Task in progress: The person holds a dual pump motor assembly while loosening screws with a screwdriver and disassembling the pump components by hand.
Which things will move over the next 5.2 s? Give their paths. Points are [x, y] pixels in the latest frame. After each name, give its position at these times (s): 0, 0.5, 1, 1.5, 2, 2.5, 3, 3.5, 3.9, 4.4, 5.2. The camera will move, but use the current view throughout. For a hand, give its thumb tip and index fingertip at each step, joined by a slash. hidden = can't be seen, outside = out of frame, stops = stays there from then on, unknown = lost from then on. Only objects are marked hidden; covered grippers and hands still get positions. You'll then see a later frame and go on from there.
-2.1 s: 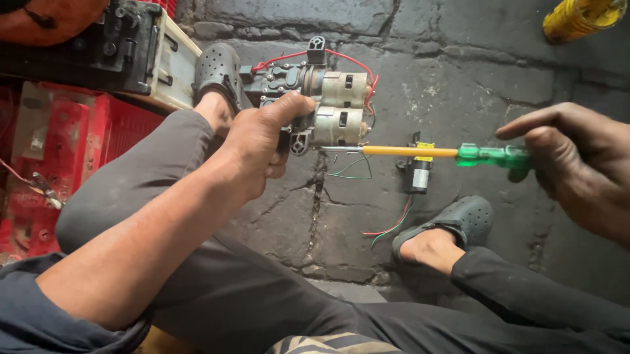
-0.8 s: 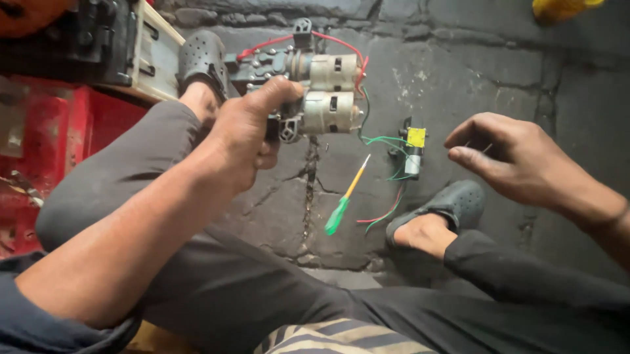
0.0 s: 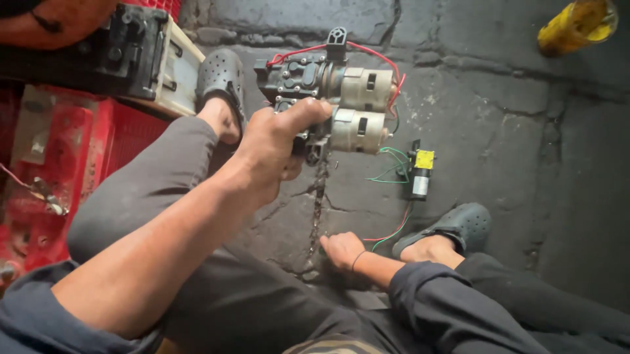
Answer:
dual pump motor assembly: [333, 102] [315, 78] [318, 73] [312, 78] [315, 84] [314, 85] [332, 95] [319, 86] [320, 85] [320, 86] [324, 93]
green and yellow screwdriver: [337, 226] [380, 144] [510, 171] [479, 141] [474, 148] [476, 151] [482, 145] [487, 138] [487, 141] [486, 140] [473, 143]
left hand: [321, 106]/[320, 125] [310, 77]/[299, 101] [311, 73]/[303, 93] [304, 83]/[304, 108] [308, 84]/[309, 111] [308, 85]/[307, 111] [320, 94]/[324, 117] [308, 82]/[309, 110] [312, 84]/[311, 111] [311, 83]/[313, 110] [316, 93]/[314, 118]
right hand: [329, 248]/[330, 244] [381, 156]/[395, 135] [549, 194]/[524, 160] [566, 167]/[552, 135] [560, 171]/[549, 142] [560, 171]/[554, 141] [571, 149]/[551, 128] [548, 138]/[524, 167] [552, 154]/[524, 168] [537, 140]/[520, 177] [555, 153]/[552, 142]

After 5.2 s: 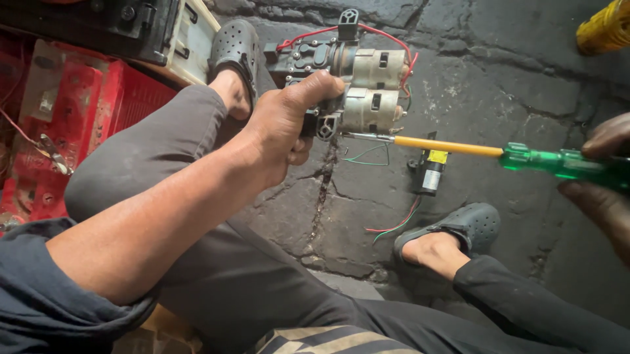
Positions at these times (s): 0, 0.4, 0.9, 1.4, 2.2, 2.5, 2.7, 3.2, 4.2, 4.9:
dual pump motor assembly: [342, 84] [343, 87] [341, 93] [346, 98] [347, 104] [347, 102] [345, 99] [345, 97] [349, 103] [351, 101]
green and yellow screwdriver: [492, 151] [485, 160] [468, 160] [458, 177] [455, 195] [460, 185] [460, 186] [465, 177] [451, 204] [472, 182]
left hand: [333, 82]/[328, 109] [334, 89]/[326, 114] [334, 92]/[326, 114] [338, 96]/[330, 117] [339, 102]/[332, 123] [339, 101]/[331, 122] [338, 99]/[330, 121] [336, 98]/[329, 119] [339, 103]/[335, 119] [341, 102]/[337, 121]
right hand: [579, 170]/[577, 158] [560, 181]/[569, 152] [531, 176]/[530, 156] [507, 180]/[509, 176] [483, 209]/[493, 187] [488, 207]/[493, 187] [478, 210]/[495, 177] [484, 209]/[502, 180] [470, 212]/[472, 209] [490, 211]/[502, 180]

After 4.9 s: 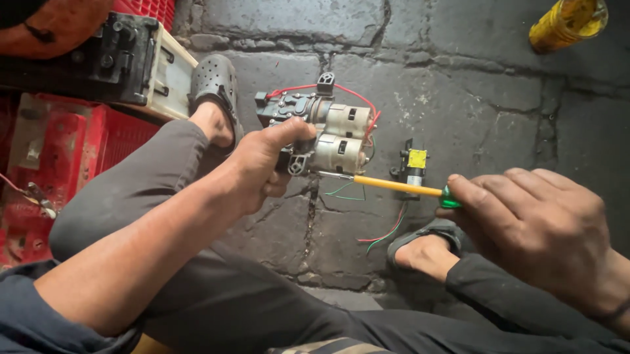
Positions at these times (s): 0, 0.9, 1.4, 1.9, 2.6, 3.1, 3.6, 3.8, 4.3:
dual pump motor assembly: [316, 129] [316, 130] [316, 128] [318, 128] [324, 134] [328, 131] [333, 139] [322, 126] [321, 122]
green and yellow screwdriver: [433, 193] [436, 190] [434, 190] [432, 195] [423, 212] [432, 216] [428, 222] [435, 191] [420, 200]
left hand: [306, 130]/[306, 148] [308, 131]/[305, 148] [306, 128]/[303, 147] [310, 127]/[308, 145] [314, 131]/[311, 148] [319, 129]/[317, 148] [325, 136]/[324, 149] [316, 128]/[312, 148] [313, 124]/[309, 145]
right hand: [452, 219]/[459, 189] [451, 216]/[459, 183] [455, 210]/[458, 186] [445, 216]/[454, 192] [442, 216]/[440, 208] [446, 218]/[448, 220] [440, 226]/[442, 216] [451, 212]/[452, 190] [444, 222]/[427, 196]

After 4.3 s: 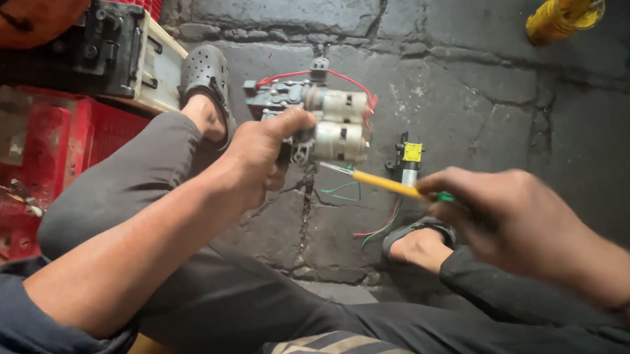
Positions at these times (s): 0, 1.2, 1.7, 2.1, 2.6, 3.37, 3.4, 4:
green and yellow screwdriver: [417, 194] [440, 200] [445, 198] [447, 196] [444, 195] [418, 218] [418, 220] [434, 198]
left hand: [306, 119]/[303, 141] [301, 109]/[303, 136] [298, 105]/[306, 136] [298, 105]/[307, 136] [298, 105]/[304, 134] [311, 130]/[309, 142] [311, 131]/[309, 142] [304, 120]/[304, 140]
right hand: [442, 216]/[424, 190] [469, 230]/[452, 197] [476, 225]/[462, 193] [474, 219]/[463, 191] [480, 228]/[458, 198] [440, 228]/[427, 209] [438, 227]/[425, 214] [456, 206]/[448, 178]

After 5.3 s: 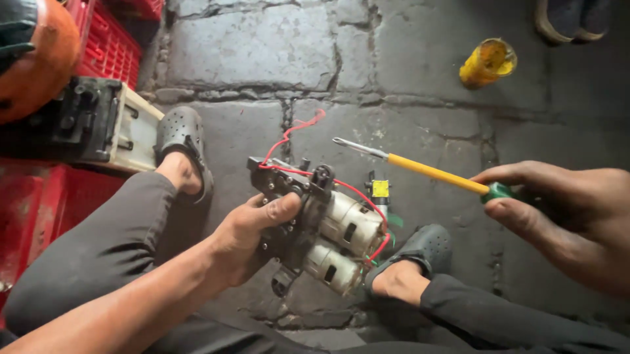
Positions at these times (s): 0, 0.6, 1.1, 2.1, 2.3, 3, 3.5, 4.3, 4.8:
dual pump motor assembly: [315, 224] [298, 213] [295, 212] [297, 213] [294, 213] [288, 221] [290, 230] [287, 229] [277, 219]
green and yellow screwdriver: [472, 186] [461, 225] [459, 220] [458, 221] [456, 217] [437, 232] [428, 256] [434, 249] [431, 221]
left hand: [287, 198]/[313, 205] [259, 174]/[295, 192] [257, 173]/[296, 195] [262, 172]/[296, 193] [261, 172]/[295, 192] [268, 187]/[285, 193] [279, 206]/[294, 212] [271, 201]/[288, 207] [265, 192]/[258, 178]
right hand: [494, 210]/[482, 180] [472, 249]/[471, 202] [465, 243]/[467, 199] [464, 243]/[468, 198] [465, 244]/[462, 201] [442, 257]/[455, 223] [441, 260]/[440, 255] [450, 263]/[441, 249] [454, 238]/[455, 209]

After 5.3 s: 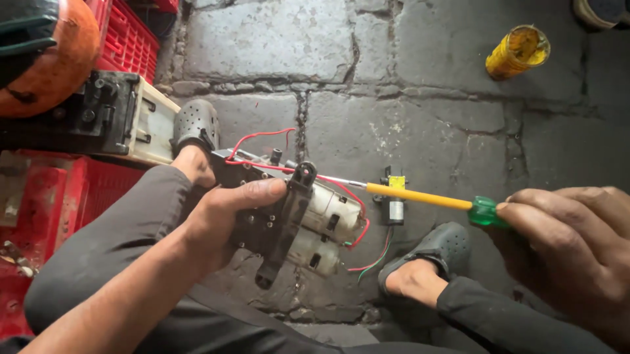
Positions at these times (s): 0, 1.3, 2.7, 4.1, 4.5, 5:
green and yellow screwdriver: [461, 205] [440, 204] [449, 218] [463, 225] [449, 252] [435, 214]
left hand: [273, 183]/[298, 198] [278, 177]/[308, 195] [272, 185]/[281, 187] [272, 180]/[280, 175] [278, 201]/[288, 196] [278, 186]/[285, 178]
right hand: [482, 224]/[500, 210] [457, 228]/[462, 197] [460, 242]/[470, 213] [500, 254]/[475, 236] [465, 262]/[444, 248] [455, 235]/[444, 204]

